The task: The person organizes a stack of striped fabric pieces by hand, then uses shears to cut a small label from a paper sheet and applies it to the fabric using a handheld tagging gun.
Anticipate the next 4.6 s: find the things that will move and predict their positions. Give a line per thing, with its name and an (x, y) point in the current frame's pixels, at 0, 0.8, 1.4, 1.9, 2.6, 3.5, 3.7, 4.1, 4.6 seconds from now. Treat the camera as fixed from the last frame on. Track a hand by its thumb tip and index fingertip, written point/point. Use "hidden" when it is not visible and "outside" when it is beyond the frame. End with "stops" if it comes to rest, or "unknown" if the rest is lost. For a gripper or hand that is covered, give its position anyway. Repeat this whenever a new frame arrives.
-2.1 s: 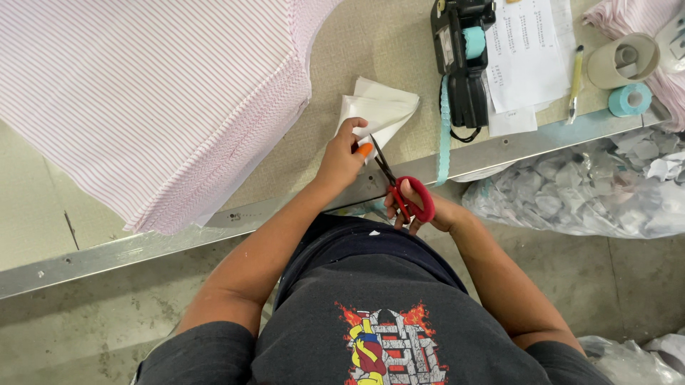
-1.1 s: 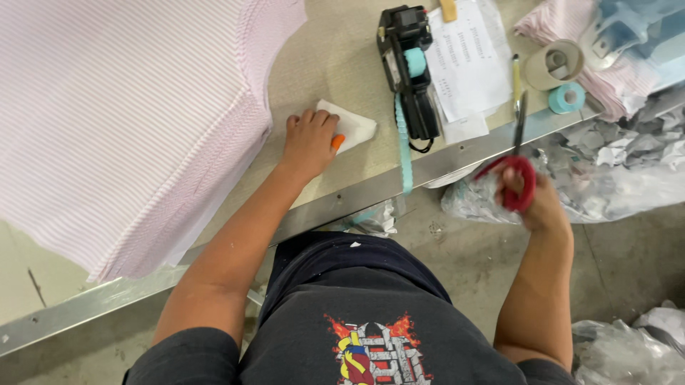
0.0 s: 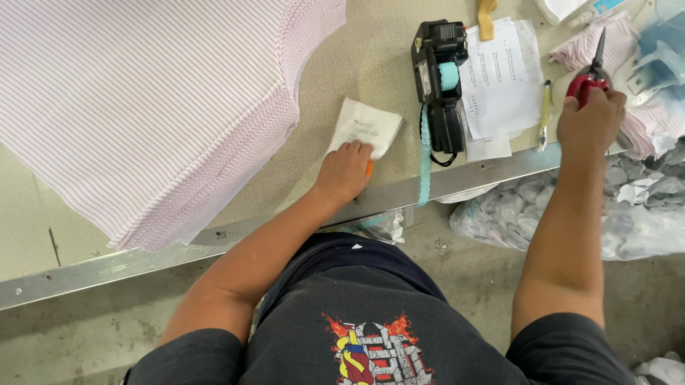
folded white paper sheet: (365, 130) (372, 128) (386, 113) stops
black labeling gun: (441, 83) (441, 83) (441, 83) (441, 83) (447, 96) (110, 172) (70, 175) (86, 190) (92, 194)
left hand: (366, 160)/(366, 156) (367, 162)/(373, 160) (322, 150)/(321, 140) (343, 127)/(339, 118) (376, 125)/(379, 111) (55, 212)/(34, 143) (30, 207)/(2, 155) (33, 212)/(18, 176) (51, 218)/(30, 183)
right hand: (575, 98)/(585, 96) (444, 172)/(435, 181) (460, 161)/(442, 172) (488, 157)/(464, 170) (447, 167)/(451, 147) (197, 121)/(199, 157) (145, 122)/(156, 171) (153, 137)/(169, 176) (165, 145)/(179, 182)

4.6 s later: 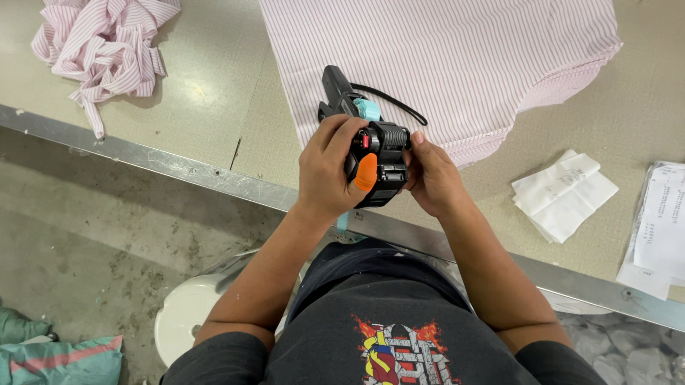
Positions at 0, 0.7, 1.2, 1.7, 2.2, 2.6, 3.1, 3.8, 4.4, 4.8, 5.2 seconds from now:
left hand: (376, 153)/(368, 121) (372, 158)/(365, 125) (367, 158)/(362, 125) stops
right hand: (420, 134)/(405, 164) (415, 141)/(404, 158) (413, 145)/(402, 159) (419, 144)/(400, 163) (418, 141)/(411, 171) (416, 146)/(408, 163) (422, 141)/(411, 170) (415, 147)/(406, 156) (411, 151)/(404, 154) (425, 142)/(405, 169) (418, 142)/(405, 171)

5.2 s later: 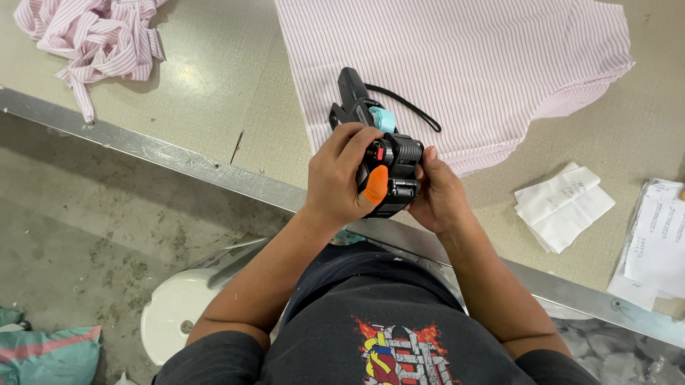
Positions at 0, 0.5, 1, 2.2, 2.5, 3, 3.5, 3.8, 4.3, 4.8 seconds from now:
right hand: (434, 149)/(419, 178) (422, 148)/(417, 167) (430, 141)/(418, 178) (426, 146)/(409, 183) (421, 143)/(416, 180) (413, 151)/(406, 166) (403, 163)/(408, 154) (408, 151)/(414, 153) (423, 157)/(398, 159) (424, 153)/(409, 167)

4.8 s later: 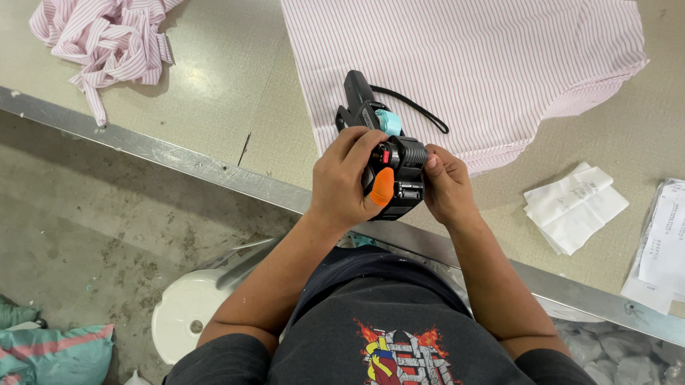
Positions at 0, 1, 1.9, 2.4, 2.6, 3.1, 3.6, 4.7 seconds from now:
left hand: (393, 170)/(387, 135) (370, 161)/(368, 128) (397, 174)/(387, 139) (389, 170)/(382, 138) (386, 170)/(381, 137) (382, 167)/(378, 133) (383, 167)/(379, 133) (370, 164)/(377, 133)
right hand: (431, 155)/(416, 169) (403, 155)/(395, 165) (430, 154)/(420, 188) (424, 156)/(418, 184) (422, 155)/(413, 176) (424, 158)/(418, 174) (430, 153)/(427, 186) (435, 162)/(416, 159)

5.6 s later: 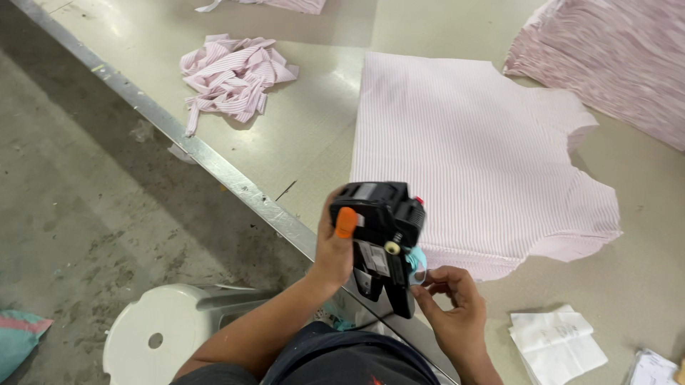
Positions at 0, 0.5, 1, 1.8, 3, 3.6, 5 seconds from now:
black labeling gun: (383, 241) (439, 295) (473, 282) (390, 209) (490, 286) (470, 279) (471, 272)
stack of pink striped fabric panels: (471, 166) (471, 166) (471, 166) (471, 166) (451, 184) (454, 190) (451, 182)
left hand: (359, 217)/(361, 195) (417, 262)/(410, 229) (453, 251)/(447, 222) (379, 157)/(389, 154) (356, 230)/(366, 229) (368, 239)/(365, 225) (363, 240)/(362, 223)
right hand: (420, 288)/(438, 274) (466, 323)/(484, 320) (503, 332)/(533, 323) (398, 267)/(424, 252) (438, 297)/(448, 301) stops

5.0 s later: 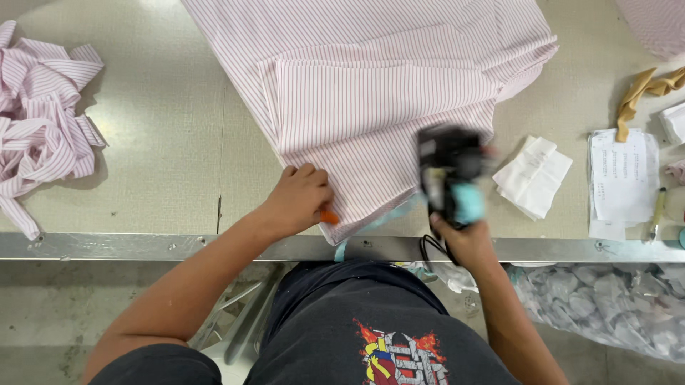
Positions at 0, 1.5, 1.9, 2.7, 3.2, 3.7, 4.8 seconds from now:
black labeling gun: (451, 180) (456, 196) (437, 189) (487, 172) (470, 169) (440, 175) (468, 193)
stack of pink striped fabric panels: (375, 91) (365, 83) (366, 86) (366, 88) (362, 71) (370, 70) (363, 82)
left hand: (338, 222)/(323, 202) (331, 202)/(324, 200) (329, 214)/(323, 206) (330, 184)/(319, 163) (338, 202)/(324, 180) (290, 92)/(286, 89) (322, 187)/(317, 185)
right hand: (437, 221)/(449, 217) (446, 235)/(461, 241) (432, 231)/(449, 221) (444, 216)/(445, 210) (432, 211)/(441, 215) (431, 218)/(442, 209) (450, 238)/(458, 247)

